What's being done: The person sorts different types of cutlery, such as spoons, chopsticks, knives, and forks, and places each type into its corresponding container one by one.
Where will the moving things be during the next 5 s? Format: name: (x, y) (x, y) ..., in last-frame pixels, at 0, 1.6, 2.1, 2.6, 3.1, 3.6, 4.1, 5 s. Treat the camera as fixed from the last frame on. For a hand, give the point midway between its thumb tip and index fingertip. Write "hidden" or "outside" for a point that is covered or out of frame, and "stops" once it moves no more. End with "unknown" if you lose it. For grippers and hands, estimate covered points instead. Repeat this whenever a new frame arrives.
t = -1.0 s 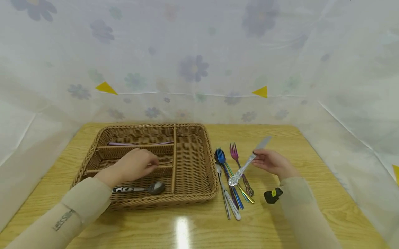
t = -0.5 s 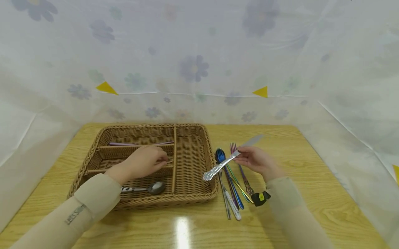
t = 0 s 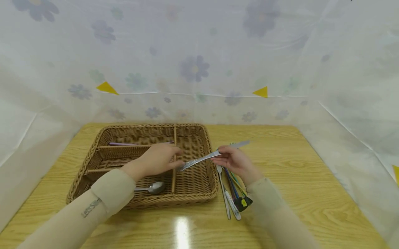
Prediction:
ornate silver knife: (215, 154) (145, 155) (143, 159) (141, 163) stops
plain silver spoon: (224, 194) (224, 194) (224, 194) (224, 194) (224, 194) (224, 194) (224, 194) (226, 183)
left hand: (185, 161) (126, 163) unknown
right hand: (221, 150) (241, 140) (245, 141) (247, 142) (248, 144) (246, 151) (225, 176) (227, 173)

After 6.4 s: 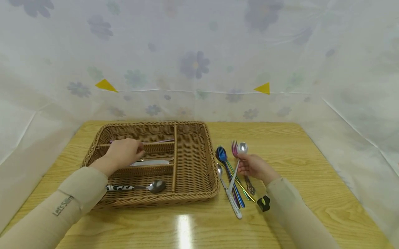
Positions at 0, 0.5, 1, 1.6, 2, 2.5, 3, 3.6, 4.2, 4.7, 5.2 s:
plain silver spoon: (236, 169) (230, 161) (219, 158) (211, 151) (205, 152) (178, 155) (142, 175) (136, 180) (140, 181) stops
white-handled spoon: (229, 195) (229, 195) (229, 195) (229, 195) (229, 195) (229, 195) (229, 195) (229, 195) (229, 195) (229, 194) (229, 186)
left hand: (145, 153) (156, 155) (177, 156) (197, 164) (192, 160) (167, 162) (134, 177) (126, 183) (131, 182) (145, 171) (145, 171)
right hand: (239, 159) (234, 151) (224, 149) (213, 148) (210, 148) (209, 151) (219, 150) (225, 153) (226, 175) (226, 185) (228, 179)

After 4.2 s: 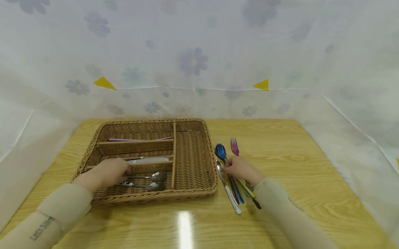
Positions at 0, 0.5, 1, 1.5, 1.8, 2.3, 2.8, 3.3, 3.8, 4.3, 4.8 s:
white-handled spoon: (228, 190) (228, 190) (229, 183) (234, 172) (234, 164) (230, 161) (219, 161) (201, 162) (190, 159) (182, 156) (152, 160)
left hand: (131, 179) (145, 168) (145, 168) (147, 168) (148, 167) (150, 166) (157, 167) (170, 169) (186, 171) (178, 166) (148, 168)
right hand: (226, 172) (226, 182) (228, 176) (233, 165) (234, 158) (230, 154) (220, 153) (204, 154) (194, 152) (189, 152) (218, 149)

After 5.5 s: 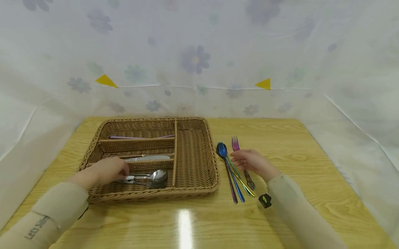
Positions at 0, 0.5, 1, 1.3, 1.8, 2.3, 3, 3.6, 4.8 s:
purple spoon: (229, 176) (229, 176) (229, 176) (228, 176) (228, 173) (228, 164) (229, 162) (233, 162) (208, 158)
left hand: (129, 181) (129, 181) (137, 174) (138, 173) (138, 173) (140, 173) (144, 169) (147, 170) (168, 165)
right hand: (234, 154) (229, 165) (229, 169) (231, 170) (229, 171) (227, 162) (228, 156) (230, 154) (211, 148)

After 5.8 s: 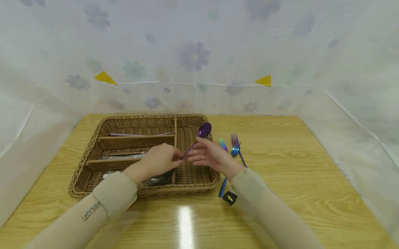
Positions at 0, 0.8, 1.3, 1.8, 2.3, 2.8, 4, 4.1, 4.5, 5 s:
purple spoon: (190, 149) (149, 147) (136, 171) (136, 172) (134, 174) (138, 174) stops
blue fork: (226, 181) (226, 181) (226, 181) (226, 181) (226, 181) (226, 170) (229, 164) (230, 163) (231, 160) (231, 158)
left hand: (185, 162) (142, 158) (125, 173) (123, 175) (125, 172) (135, 168) (143, 166) stops
right hand: (196, 143) (211, 144) (233, 138) (237, 141) (237, 156) (236, 161) (233, 154) (233, 154) (235, 153) (231, 151)

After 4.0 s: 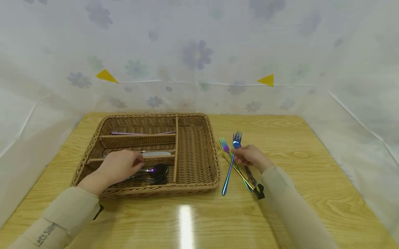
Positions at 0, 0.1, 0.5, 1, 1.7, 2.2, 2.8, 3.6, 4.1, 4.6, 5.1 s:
blue fork: (231, 164) (232, 163) (233, 160) (233, 158) (231, 152) (222, 148) (213, 149) (196, 152) (189, 154) (193, 136) (181, 180)
left hand: (145, 165) (145, 165) (146, 166) (146, 165) (168, 149) (201, 141) (214, 139) (197, 142) (192, 144) (195, 150) (198, 140)
right hand: (234, 154) (235, 154) (236, 153) (233, 151) (229, 145) (224, 144) (214, 145) (226, 148) (227, 148) (227, 146) (235, 161)

